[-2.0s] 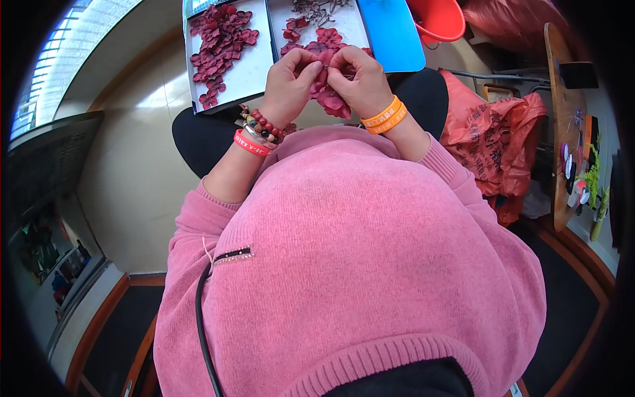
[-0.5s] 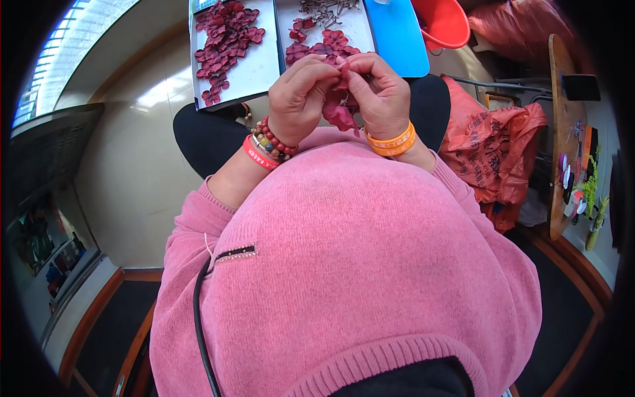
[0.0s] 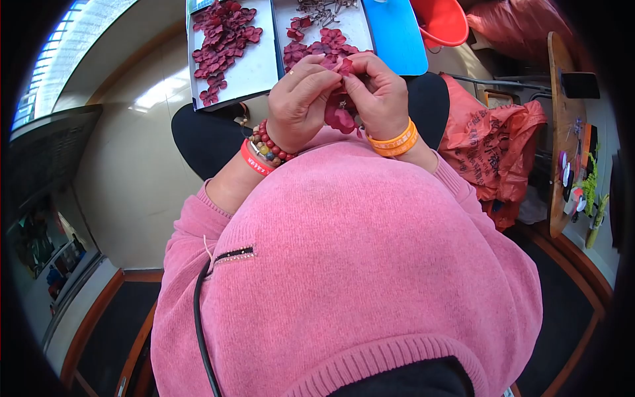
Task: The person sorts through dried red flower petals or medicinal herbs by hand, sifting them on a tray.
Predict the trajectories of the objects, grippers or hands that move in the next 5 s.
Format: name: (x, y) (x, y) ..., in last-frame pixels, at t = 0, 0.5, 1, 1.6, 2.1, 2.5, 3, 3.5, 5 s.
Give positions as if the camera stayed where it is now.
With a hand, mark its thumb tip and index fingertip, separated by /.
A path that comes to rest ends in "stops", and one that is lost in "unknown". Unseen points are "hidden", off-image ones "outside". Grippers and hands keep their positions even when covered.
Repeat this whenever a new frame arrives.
red flower cluster on a stem: (339, 101) (343, 102) (345, 99) (342, 95) (335, 93) (334, 89) (330, 95) (331, 99) (325, 88)
left hand: (332, 82)/(339, 76) (333, 81)/(342, 74) (332, 78)/(336, 73) (332, 76)/(332, 70) (317, 72)/(324, 71) (313, 72)/(317, 70) (313, 75)/(318, 73) (319, 76)/(323, 76) (312, 73)/(313, 72)
right hand: (345, 74)/(345, 71) (347, 71)/(342, 69) (346, 71)/(342, 67) (344, 75)/(342, 66) (349, 70)/(348, 59) (349, 70)/(356, 61) (341, 83)/(342, 76) (341, 86)/(340, 81) (346, 78)/(333, 66)

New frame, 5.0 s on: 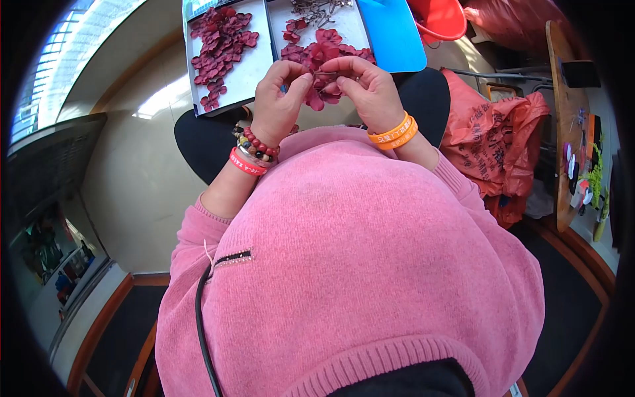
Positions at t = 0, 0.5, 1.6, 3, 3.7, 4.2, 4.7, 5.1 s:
red flower cluster on a stem: (319, 89) (321, 87) (326, 96) (357, 105) (350, 101) (325, 81) stops
red flower petal piece: hidden hidden hidden hidden (306, 45) (312, 53) (321, 45) (323, 44)
left hand: (307, 75)/(308, 73) (308, 76)/(307, 76) (311, 75)/(312, 70) (312, 65)/(313, 63) (314, 48)/(307, 45) (309, 63)/(304, 54) (311, 56)/(315, 54) (312, 56)/(314, 56)
right hand: (340, 78)/(326, 67) (339, 81)/(327, 67) (327, 75)/(323, 70) (347, 86)/(349, 87) (341, 95)/(344, 93) (321, 66)/(322, 66) (326, 58)/(327, 59) (329, 63)/(331, 61)

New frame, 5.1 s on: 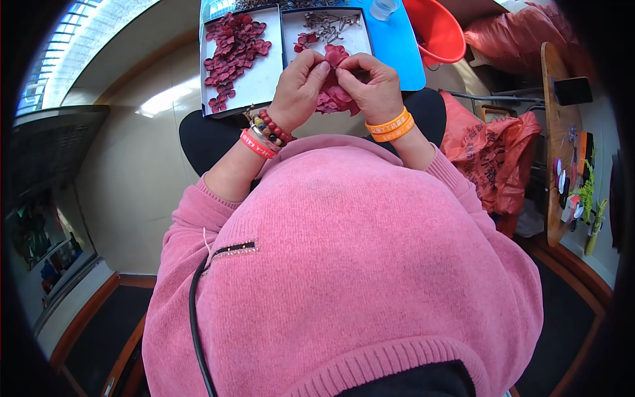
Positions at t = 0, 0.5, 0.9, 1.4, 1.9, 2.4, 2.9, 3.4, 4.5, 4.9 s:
red flower cluster on a stem: (337, 89) (336, 76) (337, 100) (337, 94) (340, 94) (340, 96) (353, 84) (346, 90) (334, 122) (340, 112)
red flower petal piece: (335, 56) (339, 43) hidden hidden hidden hidden hidden hidden hidden hidden
left hand: (324, 66)/(326, 67) (323, 73)/(333, 64) (323, 80)/(328, 69) (328, 82)/(330, 79) (332, 81)/(341, 74) (328, 77)/(334, 71) (326, 75)/(346, 62) (321, 72)/(328, 63) (323, 101)/(322, 97) (324, 84)/(315, 78)
right hand: (339, 74)/(341, 72) (345, 66)/(346, 65) (335, 77)/(335, 77) (341, 81)/(345, 79) (344, 78)/(347, 75) (338, 75)/(338, 71) (355, 66)/(349, 55) (350, 67)/(342, 65) (327, 108)/(327, 109) unknown

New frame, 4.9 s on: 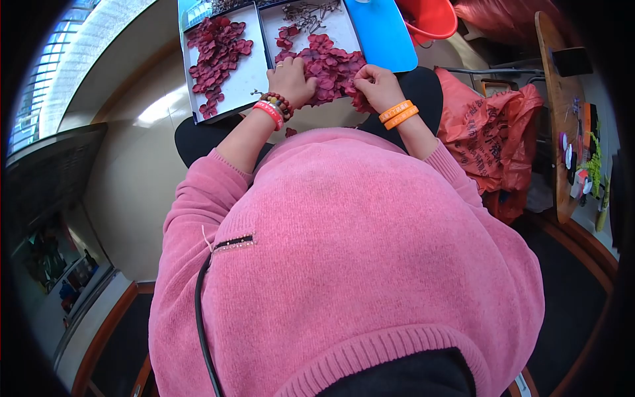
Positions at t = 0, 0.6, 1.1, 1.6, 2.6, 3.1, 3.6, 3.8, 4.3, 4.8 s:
red flower cluster on a stem: (327, 105) (335, 90) (320, 84) (318, 80) (314, 102) (310, 83) (317, 94) (318, 92) (318, 89) (321, 86)
red flower petal piece: hidden (294, 52) (305, 58) (313, 48) hidden hidden hidden hidden hidden hidden
left hand: (310, 76)/(300, 71) (292, 53)/(292, 55) (299, 59)/(302, 61) (303, 58)/(306, 60) (301, 71)/(301, 78) (299, 79)/(296, 60) (306, 81)/(308, 69) (305, 74)/(306, 68) (305, 62)/(289, 37) (313, 62)/(314, 60)

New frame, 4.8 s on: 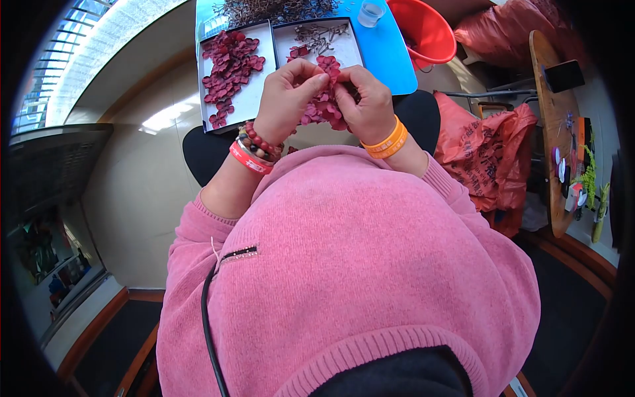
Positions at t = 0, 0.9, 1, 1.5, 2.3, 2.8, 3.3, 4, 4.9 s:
red flower cluster on a stem: (330, 101) (328, 116) (328, 116) (327, 123) (329, 112) (331, 110) (334, 112) (334, 118) (327, 108)
left hand: (325, 79)/(325, 78) (311, 89)/(320, 92) (312, 90)/(319, 94) (312, 100)/(324, 106) (315, 92)/(318, 93) (313, 83)/(308, 82) (322, 86)/(319, 81) (317, 90)/(317, 84) (314, 85)/(317, 72)
right hand: (338, 87)/(338, 81) (321, 97)/(324, 93) (320, 98)/(325, 94) (317, 107)/(327, 101) (324, 100)/(326, 97) (323, 81)/(319, 85) (328, 77)/(326, 85) stops

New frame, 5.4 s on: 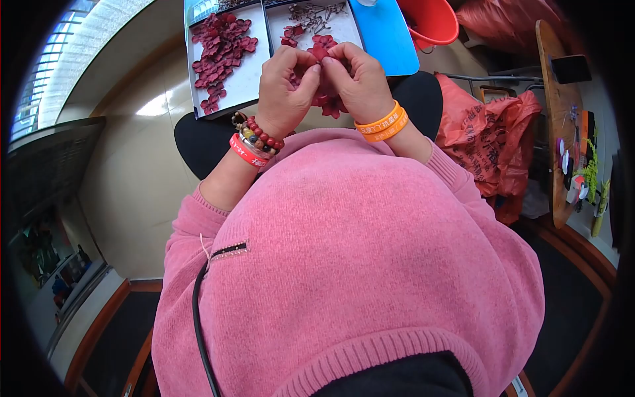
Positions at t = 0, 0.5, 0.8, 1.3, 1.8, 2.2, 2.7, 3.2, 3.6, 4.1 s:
red flower cluster on a stem: (326, 88) (332, 94) (333, 93) (330, 86) (328, 75) (340, 75) (331, 75) (319, 87) (314, 87) (317, 91)
left hand: (316, 69)/(314, 63) (315, 69)/(316, 65) (315, 69)/(317, 66) (293, 59)/(293, 53) (299, 83)/(304, 75) (303, 70)/(300, 60) (300, 74)/(299, 60) (298, 65)/(297, 61) (308, 68)/(305, 64) (302, 69)/(302, 62)
right hand: (325, 61)/(325, 61) (327, 61)/(326, 67) (329, 60)/(327, 63) (333, 63)/(330, 59) (336, 58)/(330, 50) (355, 54)/(335, 51) (344, 62)/(322, 60) (327, 71)/(313, 71) (309, 75)/(308, 65) (311, 74)/(314, 65)

